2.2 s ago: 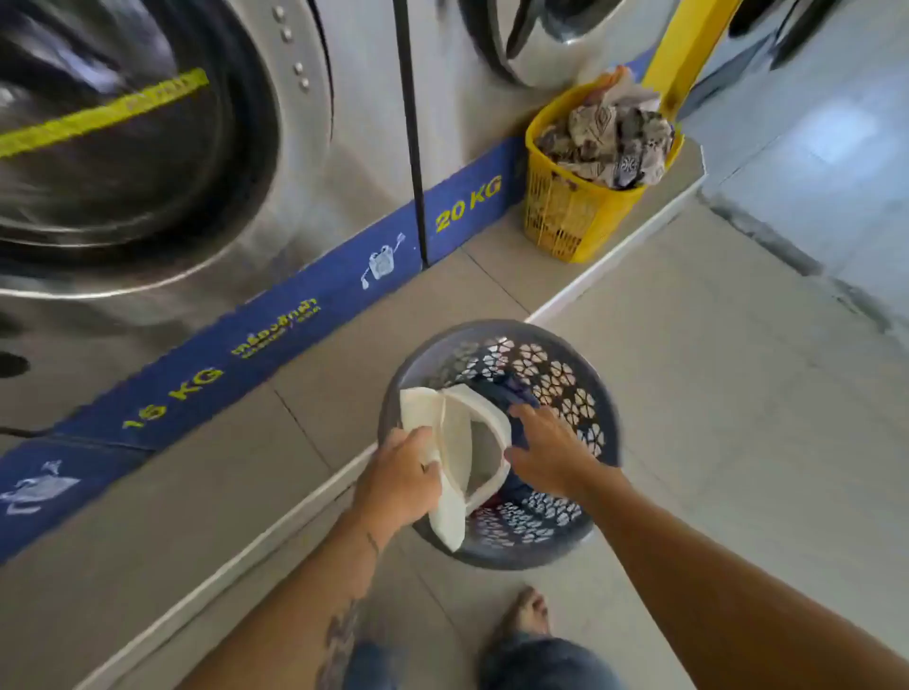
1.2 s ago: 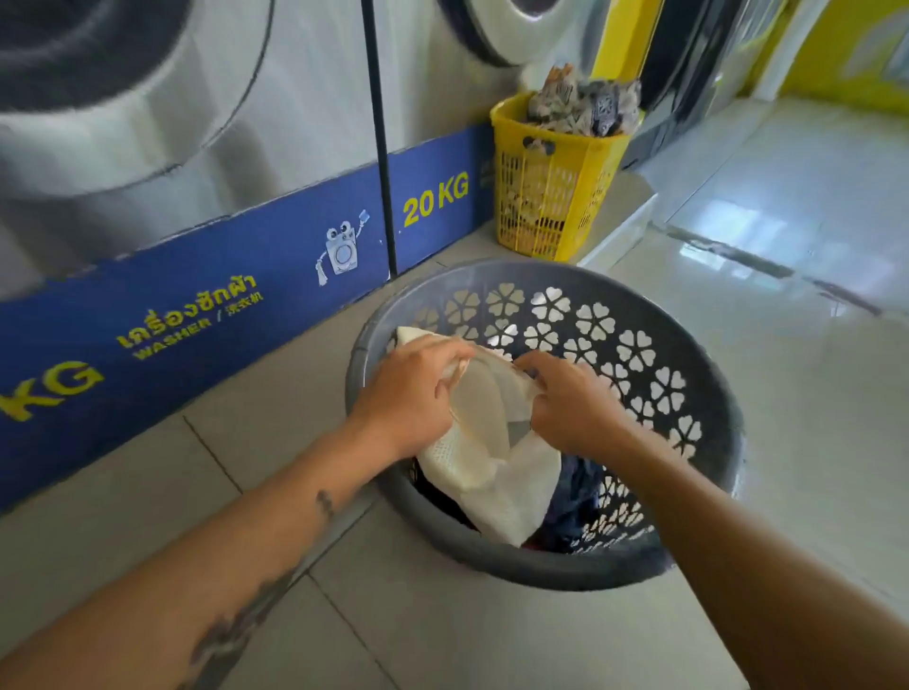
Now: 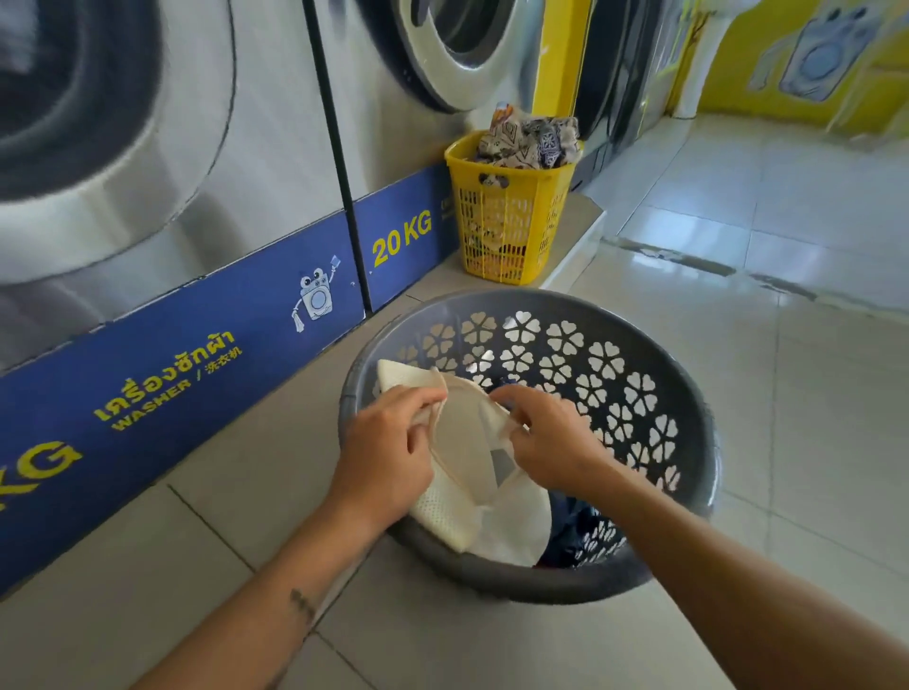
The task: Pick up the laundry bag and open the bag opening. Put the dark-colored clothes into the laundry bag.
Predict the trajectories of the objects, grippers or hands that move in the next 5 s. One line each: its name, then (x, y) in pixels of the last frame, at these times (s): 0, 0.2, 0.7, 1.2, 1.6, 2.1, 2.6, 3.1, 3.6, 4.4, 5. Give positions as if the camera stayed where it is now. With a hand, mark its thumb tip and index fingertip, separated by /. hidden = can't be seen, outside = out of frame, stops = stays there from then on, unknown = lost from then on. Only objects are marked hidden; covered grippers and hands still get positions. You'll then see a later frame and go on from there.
cream mesh laundry bag: (476, 477) (468, 460) (325, 511) outside outside (295, 624) (329, 560) (319, 552) (299, 587) (225, 628) (242, 633)
navy blue garment: (568, 524) (568, 524) (568, 524) (568, 524) (568, 524) (568, 524) (519, 481) (520, 485) (392, 461) (315, 541) (299, 598)
left hand: (413, 424)/(441, 391) (413, 394)/(445, 369) (139, 453)/(204, 369) outside outside (203, 552)/(242, 477) (296, 451)/(320, 403) (285, 454)/(308, 409) (212, 497)/(250, 427) (183, 498)/(218, 433) (193, 502)/(224, 434)
right hand: (516, 424)/(488, 394) (498, 400)/(482, 364) (459, 443)/(404, 368) outside outside/(205, 653) (385, 478)/(354, 470) (496, 463)/(465, 401) (490, 440)/(469, 418) (427, 448)/(394, 416) (374, 544)/(349, 438) (339, 584)/(289, 504)

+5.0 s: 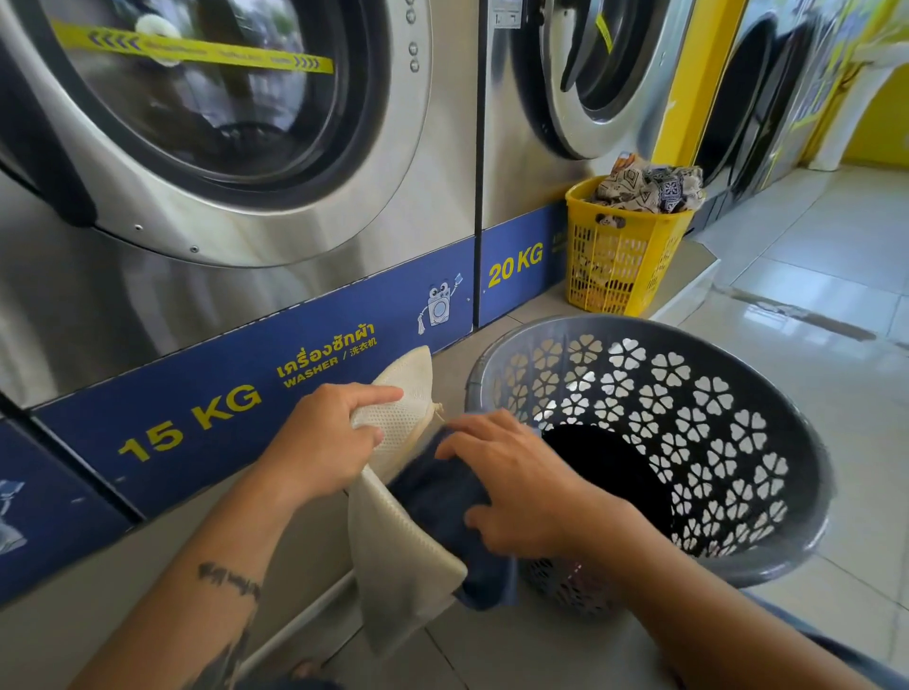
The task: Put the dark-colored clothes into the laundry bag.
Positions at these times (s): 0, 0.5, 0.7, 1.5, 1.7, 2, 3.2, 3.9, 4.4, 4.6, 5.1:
cream mesh laundry bag: (398, 534) (417, 558) (421, 595) (416, 656) (416, 639) (428, 636) (455, 564) (453, 597) (425, 602) (417, 608) (429, 605)
navy blue garment: (447, 512) (465, 514) (453, 544) (413, 596) (418, 587) (416, 593) (462, 546) (457, 561) (450, 572) hidden hidden
black garment with patterned trim: (611, 469) (611, 469) (611, 469) (611, 469) (611, 469) (611, 469) (592, 470) (588, 503) (495, 484) (494, 495) (467, 497)
red garment with white trim: (593, 561) (593, 561) (593, 561) (593, 561) (593, 561) (593, 561) (593, 561) (601, 540) (613, 512) (621, 494) (613, 491)
left hand: (376, 429)/(399, 386) (406, 461)/(428, 407) (388, 501)/(404, 447) (374, 553)/(393, 495) (364, 537)/(391, 484) (362, 559)/(379, 517) (429, 480)/(428, 460) (411, 494)/(422, 487) (384, 451)/(403, 444) (387, 449)/(405, 436) (389, 450)/(407, 434)
right hand: (471, 515)/(438, 448) (499, 506)/(489, 496) (480, 543)/(454, 525) outside/(409, 608) (478, 655)/(474, 657) (475, 613)/(467, 610) (550, 533)/(521, 474) (548, 466)/(546, 461) (514, 526)/(515, 490) (499, 584)/(450, 529) (508, 513)/(476, 454)

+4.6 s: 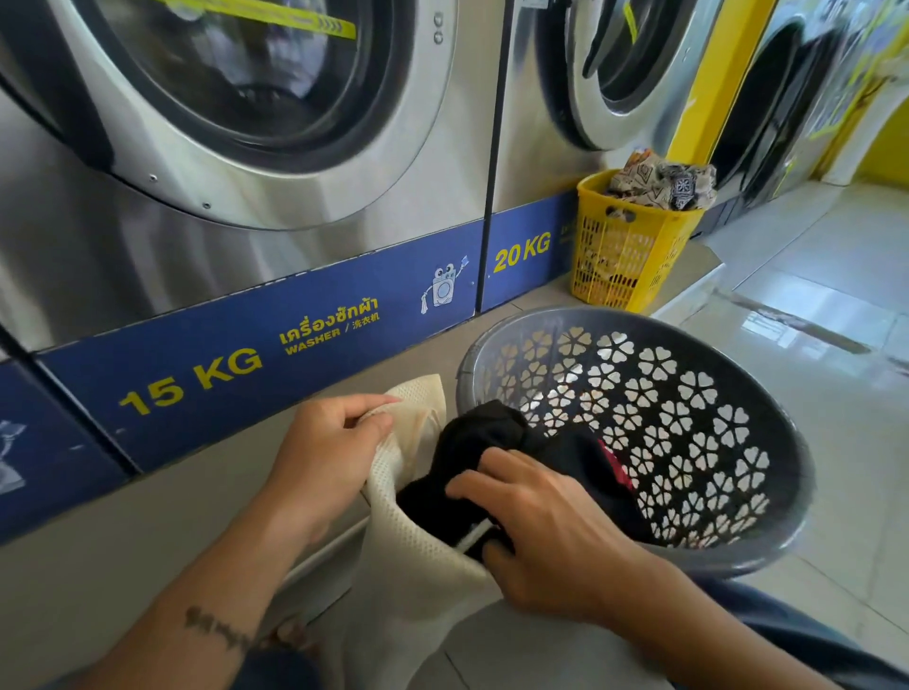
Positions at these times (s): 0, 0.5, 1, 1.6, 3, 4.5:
cream mesh laundry bag: (409, 562) (420, 561) (431, 562) (432, 555) (410, 560) (417, 630)
black garment with patterned trim: (490, 462) (463, 463) (475, 463) (482, 448) (475, 448) (484, 556)
left hand: (389, 412)/(406, 400) (390, 413)/(409, 399) (397, 423)/(418, 407) (396, 422)/(415, 407) (389, 422)/(404, 395) (389, 489)/(417, 471)
right hand: (490, 544)/(445, 491) (502, 481)/(475, 421) (521, 457)/(492, 436) (532, 428)/(535, 374) (457, 517)/(424, 477) (523, 538)/(477, 486)

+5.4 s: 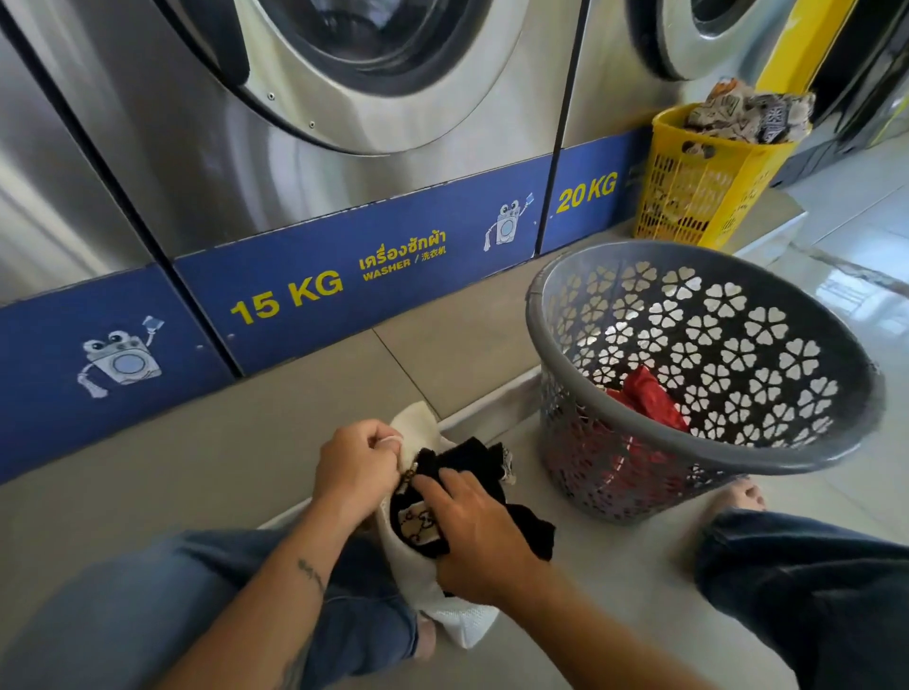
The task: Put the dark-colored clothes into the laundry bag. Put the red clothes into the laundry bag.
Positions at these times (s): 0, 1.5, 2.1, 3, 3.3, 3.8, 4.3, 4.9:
cream mesh laundry bag: (423, 562) (437, 526) (472, 517) (484, 513) (485, 521) (460, 509) (478, 488) (520, 453)
black garment with patterned trim: (466, 501) (456, 490) (508, 483) (502, 489) (501, 502) (480, 475) (502, 471) (534, 441)
left hand: (393, 443)/(405, 447) (390, 420)/(410, 431) (425, 423)/(444, 432) (463, 458)/(469, 430) (455, 470)/(483, 437) (420, 441)/(424, 403) (454, 428)/(452, 393) (499, 390)/(493, 365)
right hand: (434, 554)/(414, 476) (450, 542)/(445, 542) (533, 505)/(508, 478) (502, 536)/(513, 487) (518, 512)/(511, 452) (528, 487)/(500, 436) (591, 370)/(584, 317) (602, 432)/(573, 386)

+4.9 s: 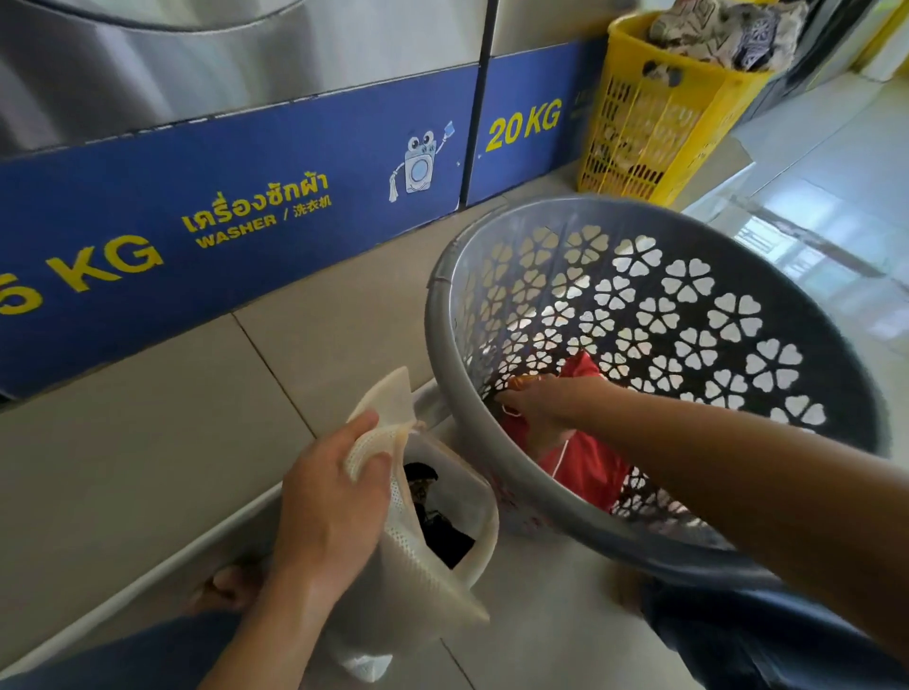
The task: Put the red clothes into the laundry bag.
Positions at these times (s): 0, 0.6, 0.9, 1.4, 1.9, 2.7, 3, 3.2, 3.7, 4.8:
cream mesh laundry bag: (412, 548) (416, 541) (414, 550) (412, 636) outside outside outside outside (321, 685) outside
black garment with patterned trim: (433, 524) (437, 520) (436, 527) (470, 581) hidden hidden hidden hidden hidden hidden
red garment with white trim: (582, 448) (585, 435) (567, 440) (588, 455) (460, 648) (496, 549) (488, 581) outside (498, 654) outside
orange garment: (523, 384) (533, 389) (545, 401) (576, 437) (656, 528) hidden hidden hidden (570, 451) hidden
left hand: (383, 447)/(377, 402) (388, 451)/(385, 406) (384, 452)/(384, 407) (358, 486)/(376, 427) (298, 522)/(360, 470) (330, 487)/(359, 412) (334, 510)/(357, 427) (323, 500)/(344, 427) (292, 476)/(324, 414) (280, 576)/(304, 517)
right hand: (533, 460)/(500, 393) (547, 449)/(542, 432) (549, 413)/(539, 410) (600, 376)/(603, 383) (517, 631)/(453, 552) (530, 531)/(503, 419) (535, 515)/(533, 476) (532, 538)/(517, 489) (537, 533)/(531, 378) (477, 597)/(490, 411)

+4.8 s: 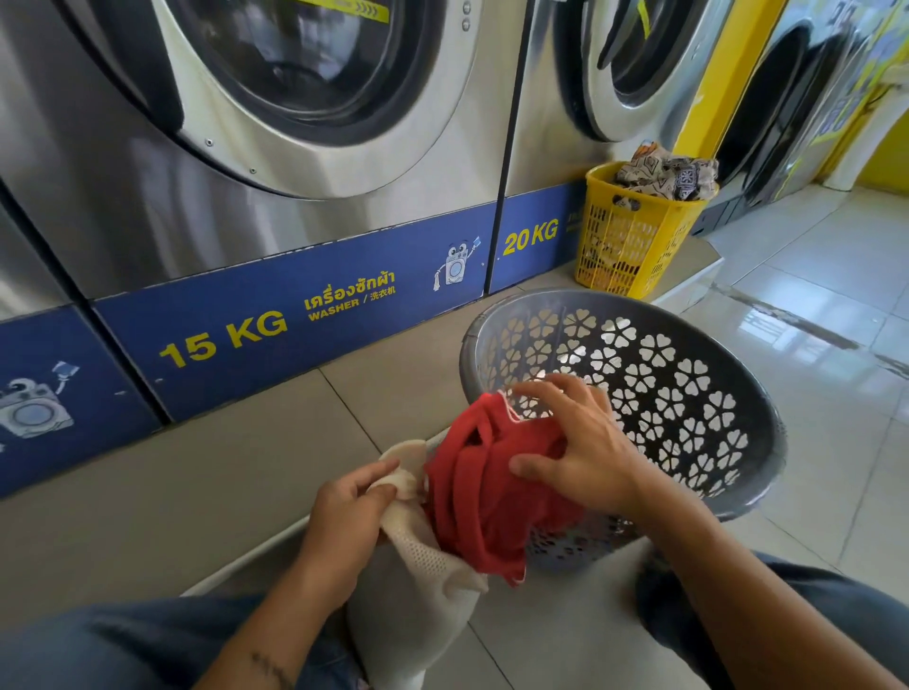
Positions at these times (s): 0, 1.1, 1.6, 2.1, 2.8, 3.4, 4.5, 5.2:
cream mesh laundry bag: (405, 576) (363, 613) (381, 595) (370, 617) (360, 586) (339, 577) (347, 560) (358, 555)
red garment with white trim: (490, 484) (447, 482) (446, 514) (429, 520) (431, 556) (428, 565) (405, 555) (392, 542)
orange garment: hidden (578, 464) (589, 473) (576, 469) (558, 464) stops
left hand: (389, 491)/(402, 459) (334, 499)/(342, 492) (342, 504)/(357, 489) (341, 491)/(353, 506) (334, 498)/(351, 502) (328, 512)/(352, 508) (319, 486)/(338, 481) (310, 478)/(335, 473)
right hand: (508, 467)/(511, 387) (402, 549)/(400, 496) (478, 494)/(462, 439) (451, 546)/(426, 487) (415, 594)/(403, 554) (360, 576)/(367, 538) (417, 540)/(430, 499) (352, 557)/(355, 508)

